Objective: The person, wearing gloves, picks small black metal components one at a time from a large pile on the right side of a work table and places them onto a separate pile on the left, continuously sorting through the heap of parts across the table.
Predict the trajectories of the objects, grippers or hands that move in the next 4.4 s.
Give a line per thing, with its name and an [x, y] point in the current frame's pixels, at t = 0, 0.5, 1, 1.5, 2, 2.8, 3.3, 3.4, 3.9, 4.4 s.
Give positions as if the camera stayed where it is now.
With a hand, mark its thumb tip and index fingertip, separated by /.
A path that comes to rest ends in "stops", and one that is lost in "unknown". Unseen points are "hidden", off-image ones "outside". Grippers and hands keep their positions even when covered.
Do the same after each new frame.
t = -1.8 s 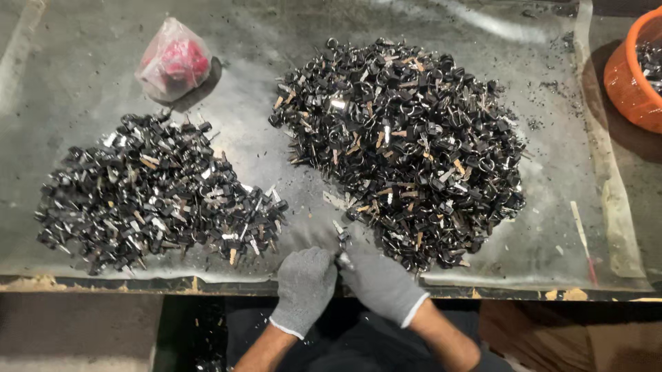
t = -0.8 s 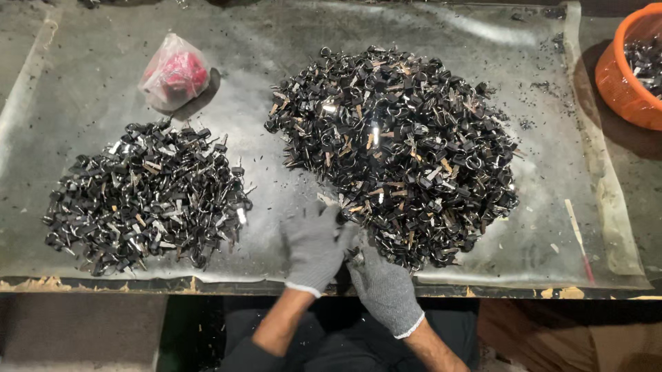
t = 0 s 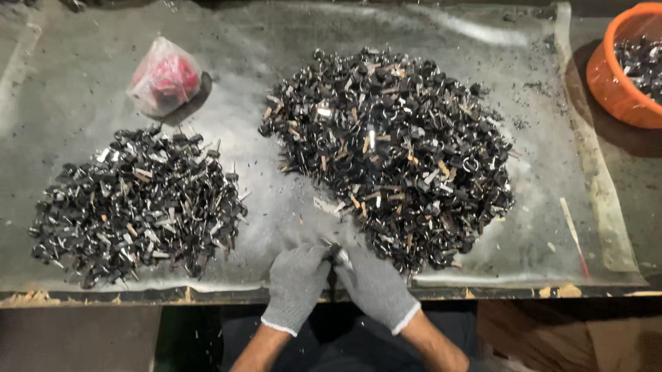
small metal hand tool: [342, 258] [342, 259] [340, 254] [339, 257] [341, 265] [333, 282] [346, 262] [343, 257] [339, 260] [348, 254]
black-headed keys on a ring: [332, 249] [338, 250] [338, 247] [340, 240] [336, 243] [334, 267] [341, 246] stops
left hand: [326, 264]/[329, 253] [325, 265]/[326, 257] [327, 264]/[327, 259] [321, 264]/[322, 242] [326, 269]/[325, 269] [336, 256]/[342, 246] [327, 262]/[326, 253] [326, 264]/[325, 256] [325, 264]/[322, 258] [320, 267]/[327, 251]
right hand: [338, 271]/[344, 248] [354, 267]/[355, 231] [348, 265]/[344, 249] [335, 272]/[343, 265] [357, 269]/[363, 263] [334, 296]/[344, 278] [343, 278]/[353, 260] [338, 271]/[342, 254] [344, 264]/[353, 258] [345, 269]/[352, 260]

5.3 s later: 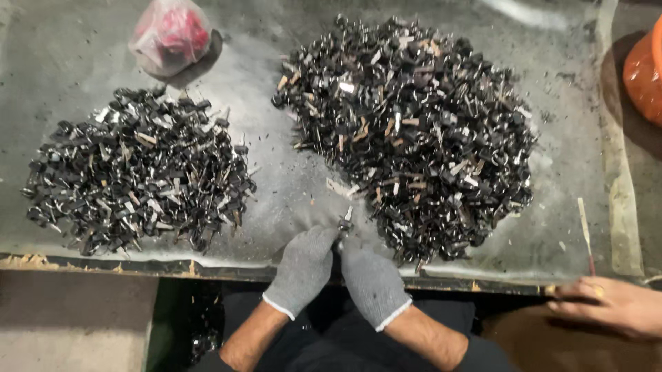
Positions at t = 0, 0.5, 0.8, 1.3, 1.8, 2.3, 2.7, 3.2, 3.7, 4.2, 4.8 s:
small metal hand tool: [340, 246] [341, 248] [349, 237] [343, 255] [344, 244] [335, 266] [340, 244] [341, 244] [343, 243] [347, 237] [345, 245]
black-headed keys on a ring: [344, 224] [346, 227] [341, 229] [335, 229] [336, 234] [337, 251] [343, 230] stops
left hand: [325, 249]/[335, 236] [325, 251]/[336, 238] [322, 247]/[320, 220] [326, 253]/[322, 251] [333, 250]/[332, 252] [329, 243]/[343, 225] [324, 244]/[327, 235] [326, 248]/[327, 239] [327, 247]/[329, 241] [322, 254]/[332, 228] [324, 251]/[325, 241]
right hand: [353, 252]/[357, 248] [349, 261]/[359, 250] [345, 244]/[348, 238] [359, 263]/[356, 243] [353, 254]/[360, 236] [337, 281]/[345, 266] [337, 255]/[347, 250] [351, 255]/[357, 252] [350, 251]/[358, 246] [352, 249]/[361, 233] [357, 257]/[357, 240]

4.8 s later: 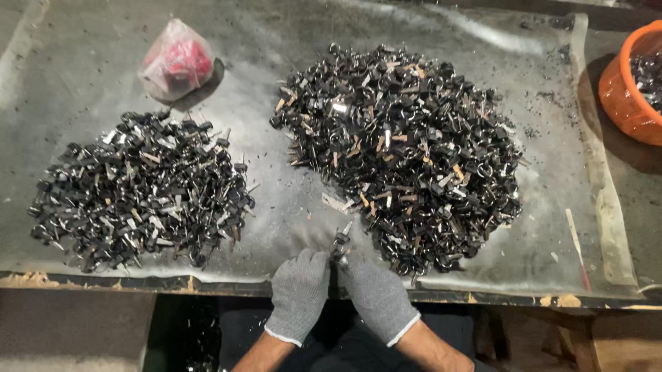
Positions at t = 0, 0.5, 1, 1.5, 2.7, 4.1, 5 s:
black-headed keys on a ring: [340, 242] [336, 249] [247, 219] stops
left hand: [323, 266]/[323, 256] [328, 264]/[323, 267] [324, 212]/[333, 190] [340, 195]/[354, 178] [341, 202]/[347, 180] [325, 259]/[328, 251] [324, 262]/[325, 237]
right hand: [355, 272]/[355, 255] [341, 270]/[343, 255] [342, 269]/[358, 224] [340, 279]/[355, 222] [343, 277]/[347, 259] [346, 267]/[356, 258] [343, 262]/[349, 255]

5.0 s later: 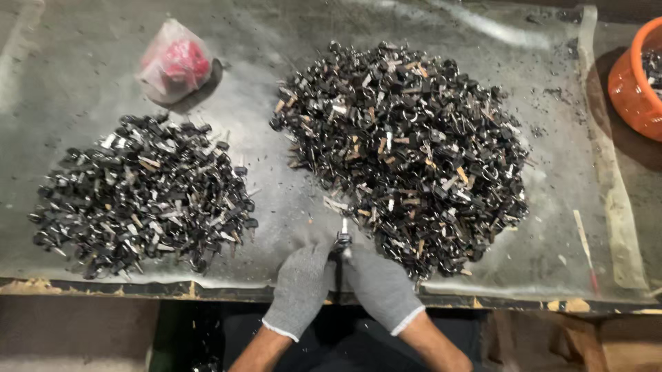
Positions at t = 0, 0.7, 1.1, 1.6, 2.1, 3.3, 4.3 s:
small metal hand tool: [348, 253] [355, 262] [346, 268] [356, 274] [354, 263] [350, 262] [348, 260]
black-headed keys on a ring: [343, 238] [344, 257] [336, 258] [341, 260] [338, 246] [341, 251] [346, 247]
left hand: [327, 264]/[327, 239] [331, 269]/[327, 260] [333, 272]/[330, 274] [329, 265]/[336, 243] [335, 263]/[332, 251] [330, 264]/[331, 250] [333, 267]/[333, 259]
right hand: [346, 264]/[351, 257] [359, 273]/[367, 235] [342, 283]/[348, 271] [355, 284]/[366, 238] [354, 277]/[366, 254] [350, 273]/[356, 230] [354, 268]/[360, 232]

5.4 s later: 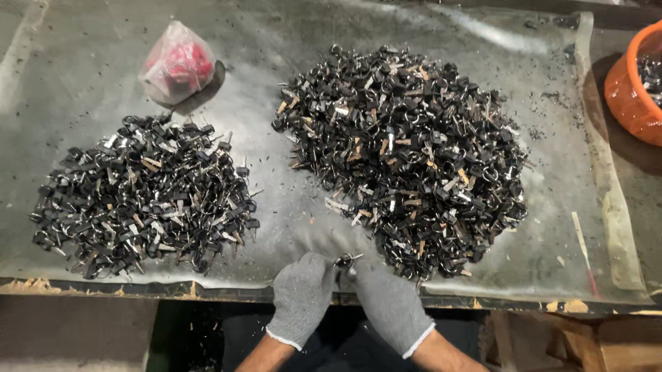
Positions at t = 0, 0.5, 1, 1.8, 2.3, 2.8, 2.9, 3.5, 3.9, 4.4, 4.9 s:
small metal hand tool: [352, 271] [349, 265] [353, 263] [344, 260] [349, 264] [353, 265] [353, 266] [361, 258] [346, 257] [347, 255] [342, 261]
black-headed keys on a ring: [344, 260] [343, 256] [344, 256] [347, 245] [347, 248] [295, 233] [250, 221] [259, 230] stops
left hand: [331, 270]/[326, 268] [335, 271]/[329, 272] [333, 273]/[330, 271] [330, 267]/[325, 269] [330, 271]/[326, 271] [302, 239]/[296, 239] [308, 226]/[306, 214] [337, 258]/[338, 238] [329, 263]/[333, 254] [329, 263]/[333, 255] [326, 268]/[337, 247]
right hand: [358, 283]/[362, 274] [362, 268]/[371, 233] [350, 277]/[357, 237] [354, 275]/[353, 262] [360, 271]/[372, 235] [346, 277]/[355, 233] [350, 276]/[363, 229] [359, 270]/[366, 250] [350, 262]/[358, 236] [353, 263]/[355, 244] [342, 278]/[347, 264]

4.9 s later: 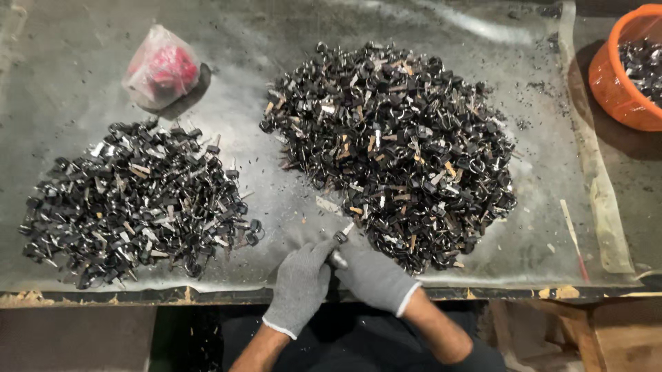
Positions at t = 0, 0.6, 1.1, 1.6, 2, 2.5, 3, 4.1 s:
small metal hand tool: [338, 259] [341, 262] [349, 258] [357, 257] [340, 257] [339, 255] [342, 260] [343, 252]
black-headed keys on a ring: [340, 237] [336, 249] [337, 251] [343, 251] [331, 244] stops
left hand: [322, 267]/[332, 245] [328, 267]/[323, 266] [331, 269]/[318, 277] [332, 260]/[329, 248] [329, 260]/[327, 254] [326, 258]/[326, 257] [327, 268]/[329, 254] [323, 264]/[317, 257]
right hand: [339, 276]/[343, 262] [356, 268]/[359, 263] [346, 265]/[355, 250] [353, 269]/[363, 267] [352, 268]/[357, 258] [357, 264]/[359, 262] [346, 266]/[347, 226] [341, 264]/[353, 240]

